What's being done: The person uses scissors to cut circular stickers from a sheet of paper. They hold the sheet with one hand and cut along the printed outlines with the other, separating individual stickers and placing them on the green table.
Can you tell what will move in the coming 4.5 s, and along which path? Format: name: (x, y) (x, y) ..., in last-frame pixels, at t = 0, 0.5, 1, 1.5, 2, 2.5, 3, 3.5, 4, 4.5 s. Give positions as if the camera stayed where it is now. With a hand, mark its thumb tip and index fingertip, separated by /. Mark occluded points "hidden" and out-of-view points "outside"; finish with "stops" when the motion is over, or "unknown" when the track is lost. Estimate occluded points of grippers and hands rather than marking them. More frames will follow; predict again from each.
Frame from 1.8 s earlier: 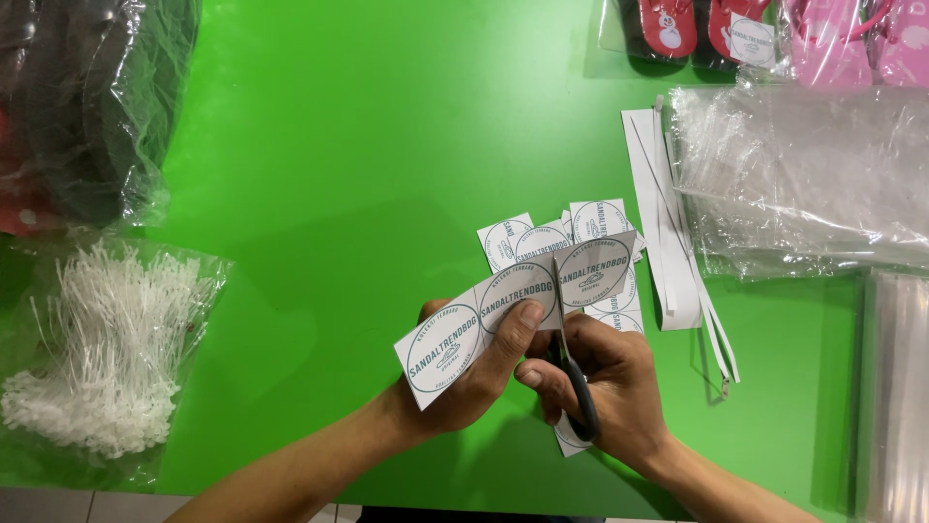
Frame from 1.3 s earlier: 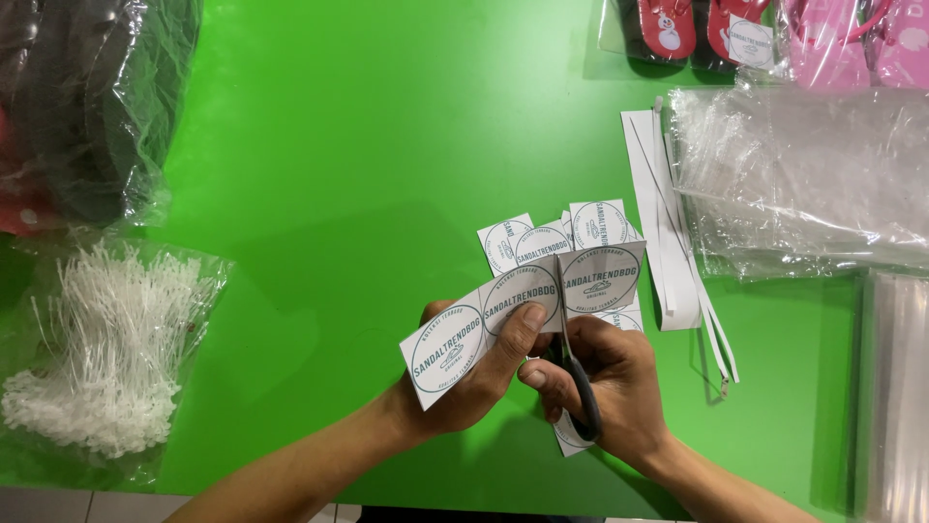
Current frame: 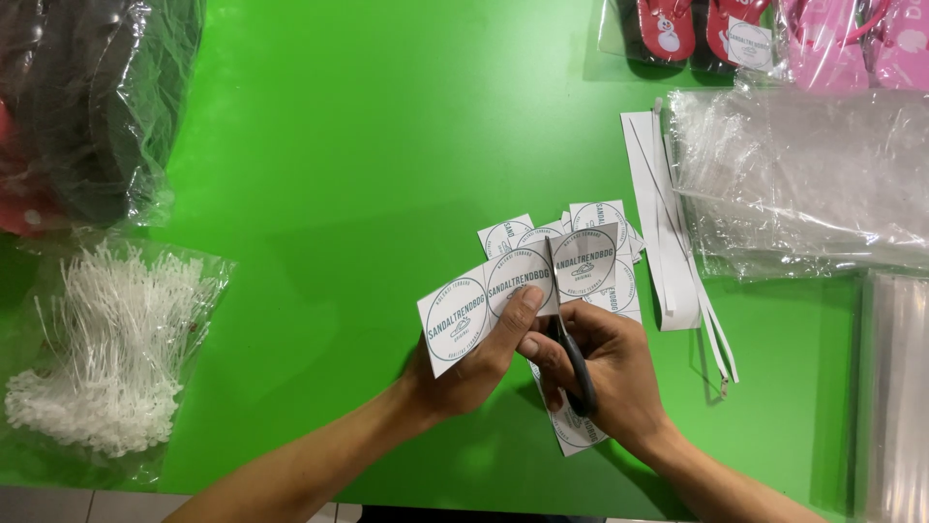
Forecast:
black-handled scissors: (566, 343) (562, 329) (560, 327) (600, 313) (619, 321) (554, 374) stops
short printed sticker strip: (515, 288) (510, 276) (485, 286) (490, 308) (496, 251) (525, 274) stops
square sticker with round logo: hidden (568, 256) (538, 240) stops
left hand: (536, 290)/(557, 305) (539, 270)/(542, 296) (539, 273)/(541, 295) (575, 291)/(578, 291) (485, 269)/(504, 267) (512, 295)/(519, 310) (511, 300)/(515, 309) (512, 305)/(516, 316) (511, 304)/(507, 327) (512, 302)/(510, 319)
right hand: (523, 345)/(532, 350) (517, 327)/(520, 334) (517, 325)/(521, 336) (551, 324)/(553, 321) (573, 333)/(565, 311) (510, 400)/(522, 373) (513, 406)/(522, 379) (511, 406)/(526, 389) (515, 406)/(520, 379) (515, 403)/(517, 375)

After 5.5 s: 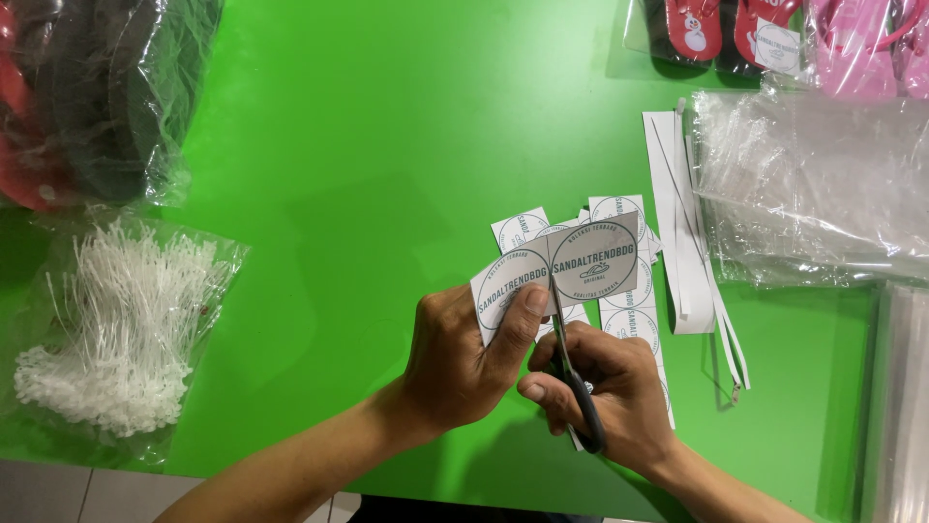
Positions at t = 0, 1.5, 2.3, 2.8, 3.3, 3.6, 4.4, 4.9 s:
black-handled scissors: (568, 366) (574, 365) (572, 366) (572, 367) (576, 364) (577, 364) (577, 357) (572, 336)
short printed sticker strip: (550, 272) (558, 282) (553, 284) (554, 286) (527, 300) (527, 301) (530, 294) (527, 280)
square sticker with round logo: hidden hidden hidden hidden (603, 281) (604, 281) (601, 274) (588, 263)
left hand: (535, 299)/(532, 313) (546, 313)/(535, 330) (532, 289)/(530, 298) (533, 287)/(528, 300) (539, 293)/(530, 301) (538, 292)/(537, 295) (540, 285)/(533, 298) (539, 267)/(526, 297)
right hand: (523, 385)/(544, 385) (529, 381)/(548, 384) (526, 380)/(550, 388) (527, 380)/(558, 396) (531, 379)/(547, 373) (532, 377)/(549, 377) (531, 366)/(544, 367) (529, 342)/(551, 364)

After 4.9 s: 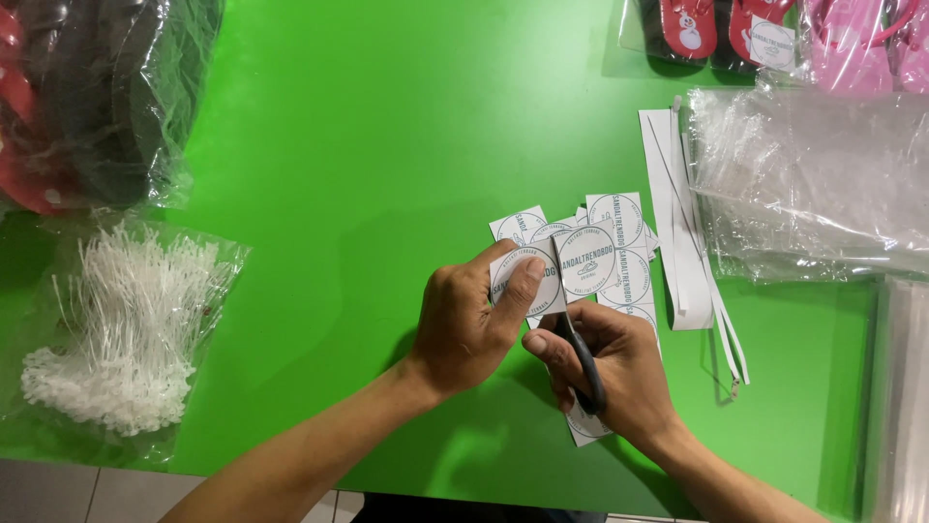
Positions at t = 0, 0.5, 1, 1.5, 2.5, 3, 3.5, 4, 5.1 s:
black-handled scissors: (569, 331) (565, 313) (660, 276) (621, 251) (675, 258) (561, 344) (532, 342) (579, 322) (568, 399)
short printed sticker strip: (525, 278) (519, 265) (532, 271) (557, 248) stops
long printed sticker strip: (518, 227) (518, 227) (518, 227) (576, 347) (451, 296) (443, 289) (437, 285) (450, 308) (504, 258)
left hand: (536, 263)/(524, 294) (529, 238)/(509, 286) (551, 261)/(532, 298) (558, 319)/(521, 213) (432, 368)/(488, 298) (468, 320)/(471, 275) (472, 321)/(477, 259) (478, 302)/(477, 282) (484, 244)/(460, 261)
right hand: (527, 338)/(549, 359) (528, 319)/(537, 334) (588, 286)/(616, 247) (587, 254)/(611, 237) (638, 249)/(672, 227) (534, 358)/(551, 317) (502, 361)/(537, 306) (546, 312)/(561, 290) (528, 431)/(528, 400)

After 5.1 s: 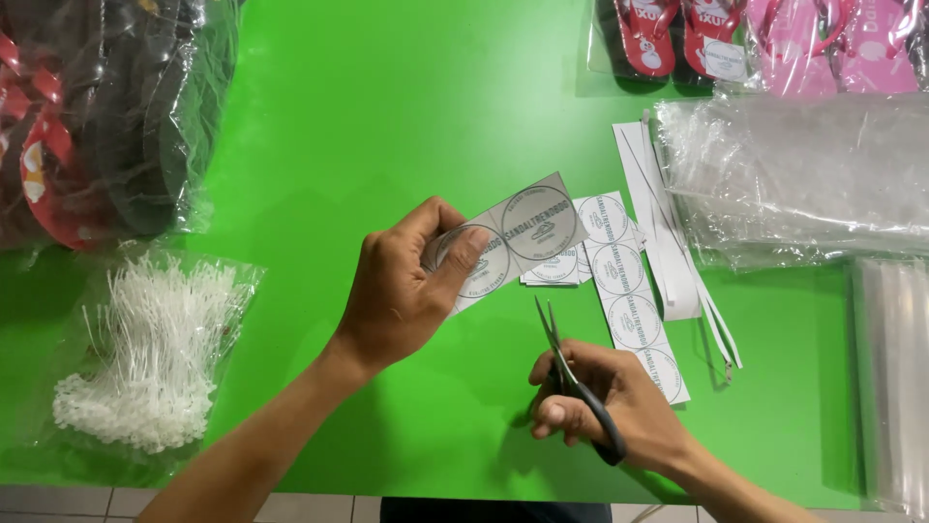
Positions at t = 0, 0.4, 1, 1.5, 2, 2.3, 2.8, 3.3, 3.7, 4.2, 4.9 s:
long printed sticker strip: (501, 247) (521, 294) stops
left hand: (483, 238)/(463, 257) (517, 285)/(496, 296) (516, 283)/(503, 292) stops

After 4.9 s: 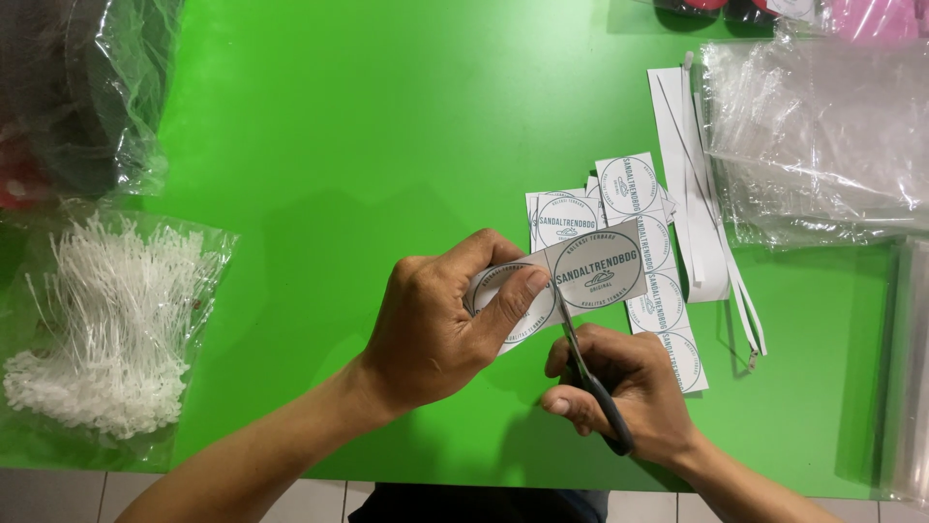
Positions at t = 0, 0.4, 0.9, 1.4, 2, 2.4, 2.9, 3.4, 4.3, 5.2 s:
long printed sticker strip: (543, 283) (545, 282) (544, 283) (544, 282) (552, 301) (552, 302) (553, 304) (549, 308) stops
left hand: (540, 279)/(521, 285) (539, 279)/(524, 285) (540, 279)/(524, 285) (541, 279)/(523, 285) (550, 292)/(533, 297) (550, 292)/(534, 296) (547, 288)/(538, 299) stops
right hand: (544, 400)/(558, 384) (546, 395)/(560, 385) (539, 390)/(562, 394) (544, 396)/(559, 384) (550, 393)/(559, 383) (547, 389)/(566, 389) (549, 393)/(558, 380) (546, 386)/(563, 386) (547, 384)/(575, 392) (544, 381)/(578, 391)

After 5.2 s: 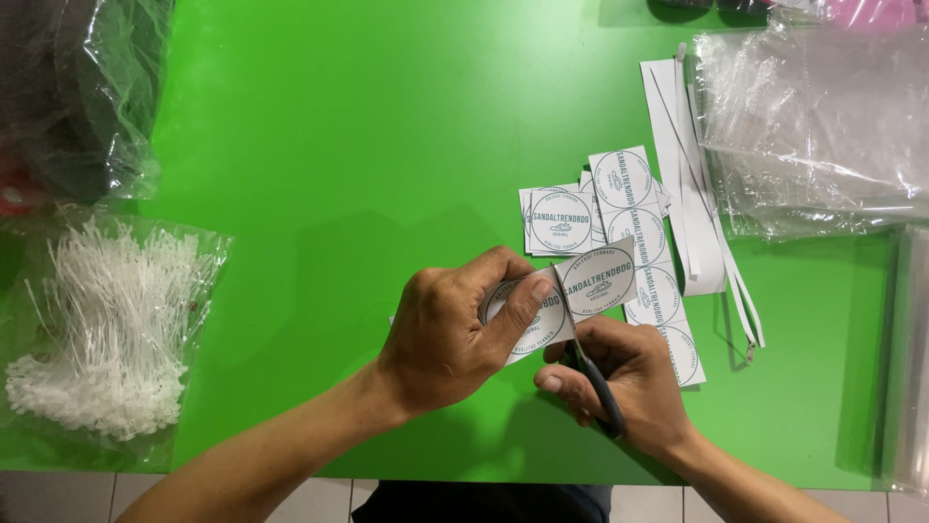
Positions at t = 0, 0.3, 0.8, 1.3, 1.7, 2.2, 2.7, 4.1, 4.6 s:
black-handled scissors: (579, 353) (579, 353) (577, 341) (566, 316) (562, 301) (632, 290) (647, 310) (560, 367) (560, 366)
long printed sticker strip: (534, 308) (531, 309) (525, 299) (513, 281) (496, 267) (524, 290) (507, 257) (510, 275) (511, 275)
square sticker with round logo: (597, 280) (598, 280) (592, 267) (578, 245) (548, 231) stops
left hand: (542, 285)/(533, 296) (543, 285)/(534, 296) (541, 272)/(532, 281) (528, 239)/(522, 269) (508, 228)/(500, 256) (540, 278)/(522, 275) (495, 244)/(484, 257) (500, 258)/(486, 274) (502, 260)/(488, 272)
right hand: (537, 376)/(572, 386) (537, 375)/(581, 388) (536, 358)/(566, 373) (526, 332)/(543, 336) (526, 317)/(533, 325) (563, 303)/(590, 265) (594, 329)/(595, 302) (526, 406)/(534, 374) (524, 405)/(535, 373)

